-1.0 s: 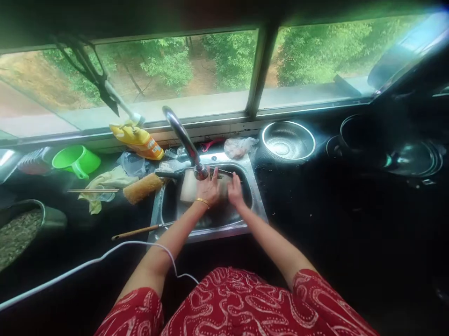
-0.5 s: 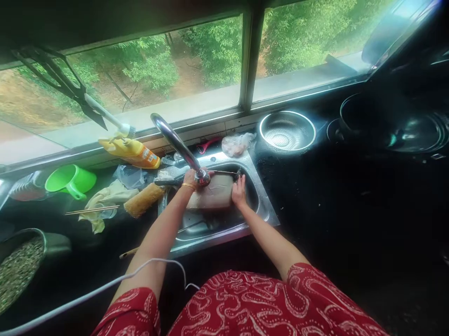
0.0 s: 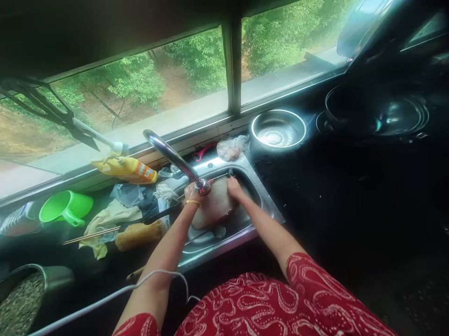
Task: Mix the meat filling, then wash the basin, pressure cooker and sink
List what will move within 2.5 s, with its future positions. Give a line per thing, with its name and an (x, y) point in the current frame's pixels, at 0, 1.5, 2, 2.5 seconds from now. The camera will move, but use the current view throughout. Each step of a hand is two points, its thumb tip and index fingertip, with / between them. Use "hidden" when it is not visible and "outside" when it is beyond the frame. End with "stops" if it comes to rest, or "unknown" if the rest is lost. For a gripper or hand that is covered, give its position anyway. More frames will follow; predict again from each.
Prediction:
steel pressure cooker pot: (213, 203) (238, 199) (216, 216) (220, 210)
right hand: (221, 183)/(222, 175) (228, 245)/(231, 228) (267, 275)/(251, 246) (243, 264)/(243, 228)

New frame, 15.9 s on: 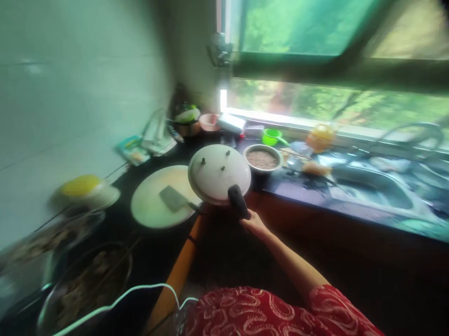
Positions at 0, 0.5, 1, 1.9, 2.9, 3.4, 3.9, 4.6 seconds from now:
pressure cooker lid with black handle: (219, 174) (427, 223) (417, 199) (392, 185) (391, 185) (390, 184) (387, 185) (380, 183)
right hand: (241, 222)/(242, 218) (430, 277)/(431, 275) (436, 241)/(436, 240) (417, 213)/(420, 211) (418, 212)/(420, 209) (418, 211)/(420, 208) (412, 210)/(413, 208) (406, 209)/(405, 208)

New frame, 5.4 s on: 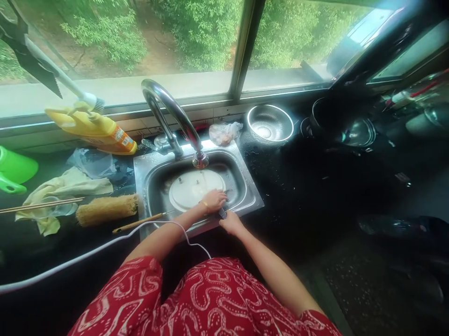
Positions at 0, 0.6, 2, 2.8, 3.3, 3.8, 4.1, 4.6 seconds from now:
pressure cooker lid with black handle: (198, 190) (199, 190) (217, 191) (210, 205) (209, 203) (209, 200) stops
wooden-handled utensil: (144, 221) (144, 221) (144, 221) (159, 213) (151, 217) stops
small scouring pad: hidden hidden hidden hidden hidden (168, 171) (211, 173) hidden
left hand: (225, 199)/(227, 200) (211, 192)/(213, 188) (203, 182)/(206, 177) (169, 187)/(173, 184) (151, 152)/(153, 147) (158, 164)/(163, 165) (215, 176)/(216, 174) (144, 148)/(150, 144)
right hand: (220, 223)/(221, 219) (222, 220)/(224, 218) (248, 232)/(246, 228) (246, 243)/(243, 239) (244, 241)/(242, 234) (245, 240)/(243, 230) (243, 235)/(244, 233) (241, 235)/(244, 234)

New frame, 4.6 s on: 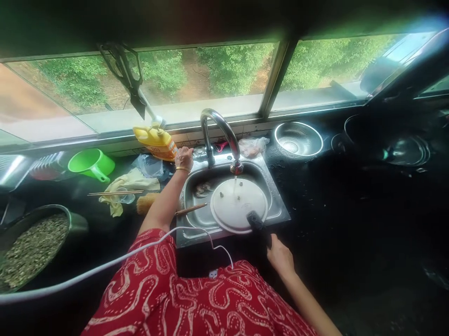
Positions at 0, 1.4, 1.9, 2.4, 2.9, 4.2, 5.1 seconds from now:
pressure cooker lid with black handle: (239, 205) (238, 204) (239, 204) (240, 201) (230, 186) (243, 192) (232, 203)
small scouring pad: hidden hidden (236, 193) (222, 186) (207, 179) (243, 191) (248, 188)
left hand: (189, 155)/(193, 152) (188, 166)/(191, 167) (233, 198)/(236, 193) unknown
right hand: (267, 243)/(269, 243) (268, 245)/(268, 243) (267, 244)/(270, 242) (272, 242)/(272, 240) (262, 233)/(263, 227) (267, 257)/(262, 248) (258, 261)/(254, 253)

